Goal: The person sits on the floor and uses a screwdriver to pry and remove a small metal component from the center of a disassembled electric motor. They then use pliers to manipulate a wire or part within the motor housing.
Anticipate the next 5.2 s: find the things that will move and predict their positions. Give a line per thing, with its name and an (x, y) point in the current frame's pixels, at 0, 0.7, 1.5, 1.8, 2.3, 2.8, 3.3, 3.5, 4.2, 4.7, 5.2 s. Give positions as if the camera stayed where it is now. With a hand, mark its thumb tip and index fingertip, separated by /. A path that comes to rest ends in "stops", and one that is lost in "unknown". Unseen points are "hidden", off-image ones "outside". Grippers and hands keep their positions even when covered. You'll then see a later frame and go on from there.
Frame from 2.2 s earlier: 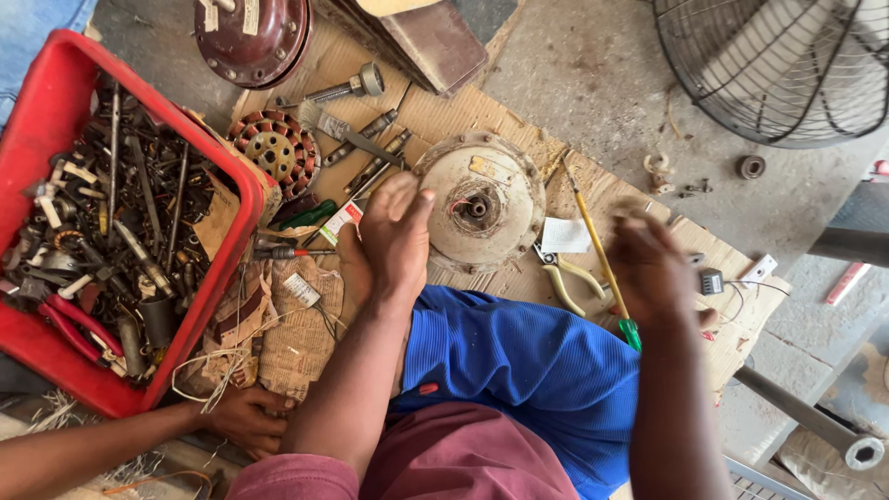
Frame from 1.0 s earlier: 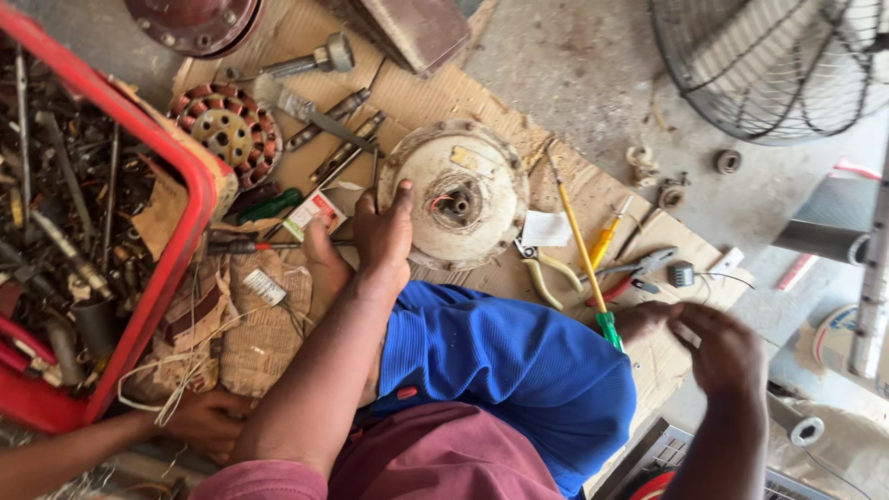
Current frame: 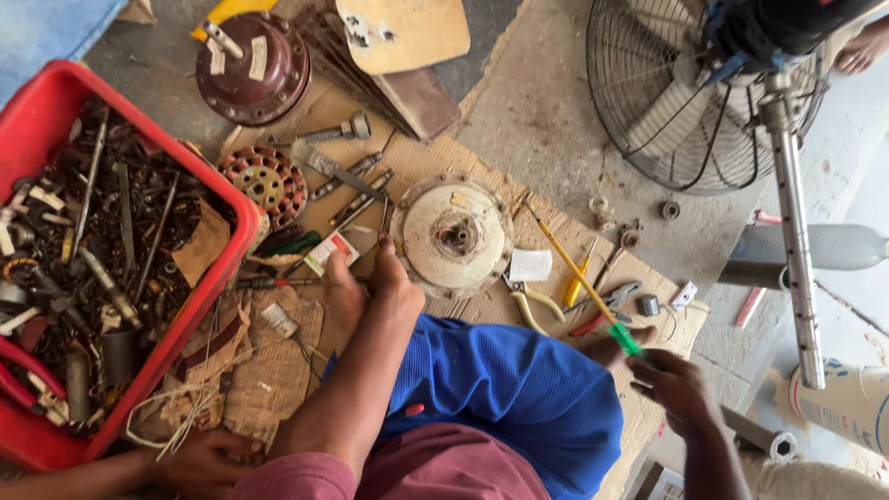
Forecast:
long green-handled screwdriver: (586, 285) (685, 204) (648, 201) (617, 178) (588, 151) (619, 182) (584, 192) (632, 190) (633, 184) (639, 220) (641, 243)
round cream motor housing: (453, 236) (454, 234) (456, 233) (452, 235) (451, 238) (454, 236) (449, 253) (450, 235) (450, 253) (452, 267) (452, 272)
left hand: (380, 233)/(396, 237) (386, 224)/(396, 233) (389, 221)/(398, 233) (389, 222)/(397, 228) (387, 227)/(398, 230) (400, 228)/(404, 237) (403, 241)/(398, 232) (398, 236)/(396, 242) (431, 233)/(407, 237) (408, 215)/(401, 233) (404, 210)/(403, 229)
right hand: (635, 361)/(634, 357) (764, 217)/(878, 182) (706, 208)/(791, 178) (670, 163)/(742, 124) (633, 113)/(694, 60) (754, 129)/(731, 131) (779, 132)/(717, 148) (804, 152)/(757, 167) (788, 141)/(760, 146) (759, 203)/(732, 213) (763, 215)/(734, 232)

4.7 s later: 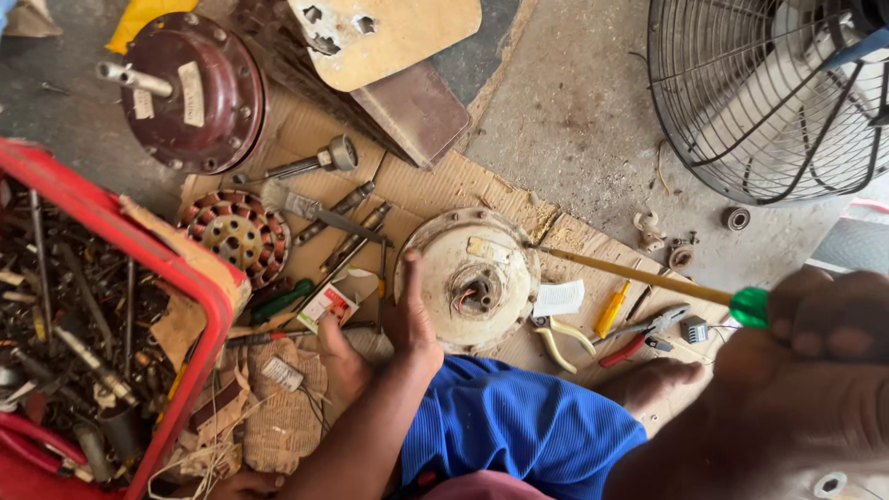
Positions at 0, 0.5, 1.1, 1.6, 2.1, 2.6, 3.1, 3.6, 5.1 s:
long green-handled screwdriver: (704, 293) (694, 235) outside outside (683, 394) (597, 372) stops
red-handled pliers: (643, 336) (643, 336) (643, 336) (643, 336) (643, 336) (643, 336) (614, 332) (676, 343) (602, 393)
thin metal punch with yellow sleeve: (382, 281) (382, 281) (382, 281) (382, 281) hidden hidden hidden hidden (498, 198)
round cream motor housing: (468, 282) (471, 281) (468, 285) (457, 287) (474, 298) (470, 286) (442, 313) (451, 319) (451, 319)
left hand: (410, 256)/(406, 259) (404, 251)/(408, 255) (406, 255)/(418, 270) (431, 289)/(401, 272) (471, 241)/(419, 205) (481, 305)/(423, 192) (459, 294)/(392, 231) (330, 281)/(330, 284) (501, 230)/(496, 210)
right hand: outside/(856, 341) outside/(850, 353) outside (877, 363)/(869, 350) (703, 410)/(698, 405) (662, 364)/(658, 358) (612, 308)/(650, 310) (704, 331)/(692, 320) (593, 393)/(564, 344)

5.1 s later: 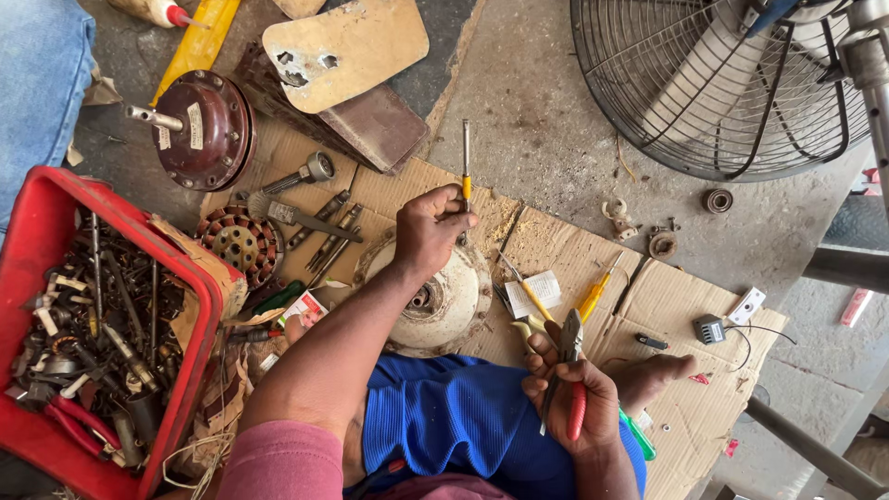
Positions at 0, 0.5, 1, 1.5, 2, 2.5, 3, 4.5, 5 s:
red-handled pliers: (569, 368) (569, 368) (604, 261) (582, 182) (598, 140) (652, 120) (606, 152) (596, 172) (592, 178)
thin metal punch with yellow sleeve: (467, 183) (483, 192) (509, 209) (509, 207) (507, 212) (503, 205) (503, 209) (498, 201) (497, 203)
left hand: (474, 215)/(470, 196) (479, 220)/(480, 203) (489, 234)/(491, 218) (490, 237)/(493, 221) stops
right hand: (566, 371)/(546, 325) (565, 375)/(546, 326) (597, 305)/(588, 260) (574, 218)/(585, 146) (563, 211)/(570, 137) (635, 170)/(656, 89) (603, 207)/(613, 126) (586, 227)/(607, 142) (587, 233)/(601, 151)

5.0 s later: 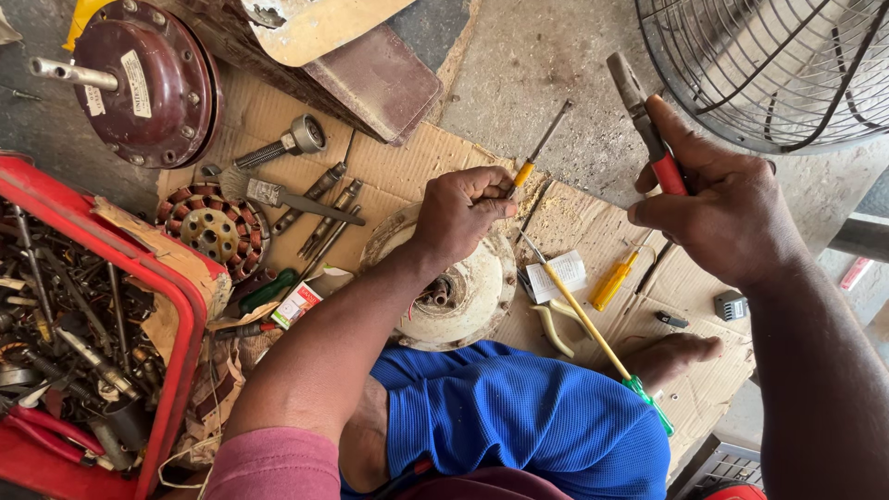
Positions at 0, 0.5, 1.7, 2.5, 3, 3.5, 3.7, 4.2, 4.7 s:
long green-handled screwdriver: (596, 333) (596, 333) (607, 344) outside outside outside outside outside outside
red-handled pliers: (657, 150) hidden (607, 230) stops
thin metal punch with yellow sleeve: (525, 171) (541, 173) (507, 146) (492, 129) stops
round cream motor housing: (440, 282) (440, 282) (440, 282) (440, 282) (440, 282) (439, 264) (446, 266) (443, 254) (442, 257)
left hand: (514, 208)/(514, 189) (518, 207)/(521, 192) (487, 186)/(475, 163) (537, 245)/(553, 215) (540, 245)/(556, 212) (393, 271)/(366, 265) (400, 265)/(375, 262) stops
right hand: (637, 213)/(661, 109) (720, 187)/(724, 146) (625, 357)/(616, 336) outside/(796, 434) (730, 444)/(822, 383) outside/(731, 482) outside (839, 448)/(754, 344) (791, 421)/(689, 389)

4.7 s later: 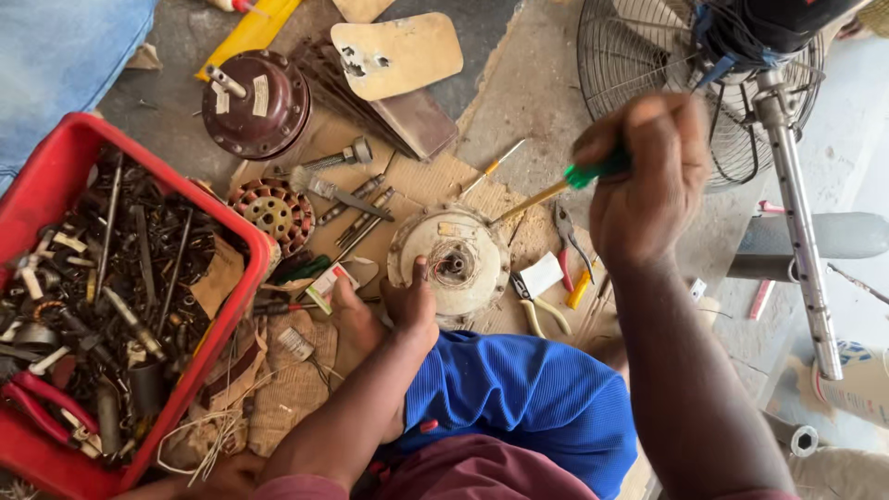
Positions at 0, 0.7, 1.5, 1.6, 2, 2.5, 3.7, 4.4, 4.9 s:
long green-handled screwdriver: (557, 187) (560, 173) (577, 139) (581, 135) (549, 146) (547, 141) (559, 150) (538, 149) (536, 175)
left hand: (421, 255)/(387, 270) (427, 248)/(394, 266) (430, 248)/(402, 266) (431, 246)/(403, 265) (433, 246)/(406, 264) (434, 243)/(407, 260) (436, 245)/(411, 264) (436, 251)/(414, 270) (439, 250)/(423, 265)
right hand: (664, 117)/(633, 140) (676, 132)/(650, 176) (690, 120)/(653, 140) (679, 108)/(652, 127) (662, 93)/(645, 96) (652, 101)/(629, 121) (674, 86)/(637, 125) (669, 109)/(617, 131) (656, 129)/(604, 139)

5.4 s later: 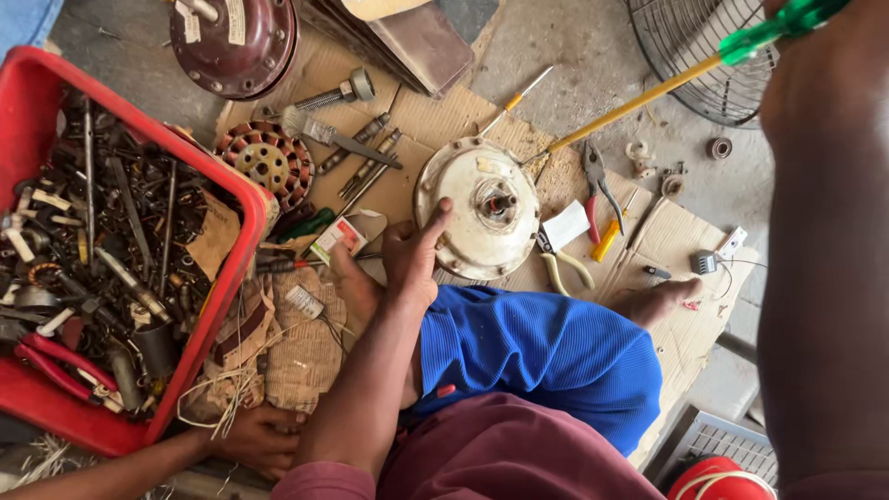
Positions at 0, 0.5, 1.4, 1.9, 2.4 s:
long green-handled screwdriver: (688, 75) (686, 78) (684, 84) (682, 98) (687, 103)
left hand: (444, 207)/(429, 232) (455, 205)/(445, 218) (451, 207)/(450, 212) (450, 209)/(443, 223) (436, 205)/(415, 228)

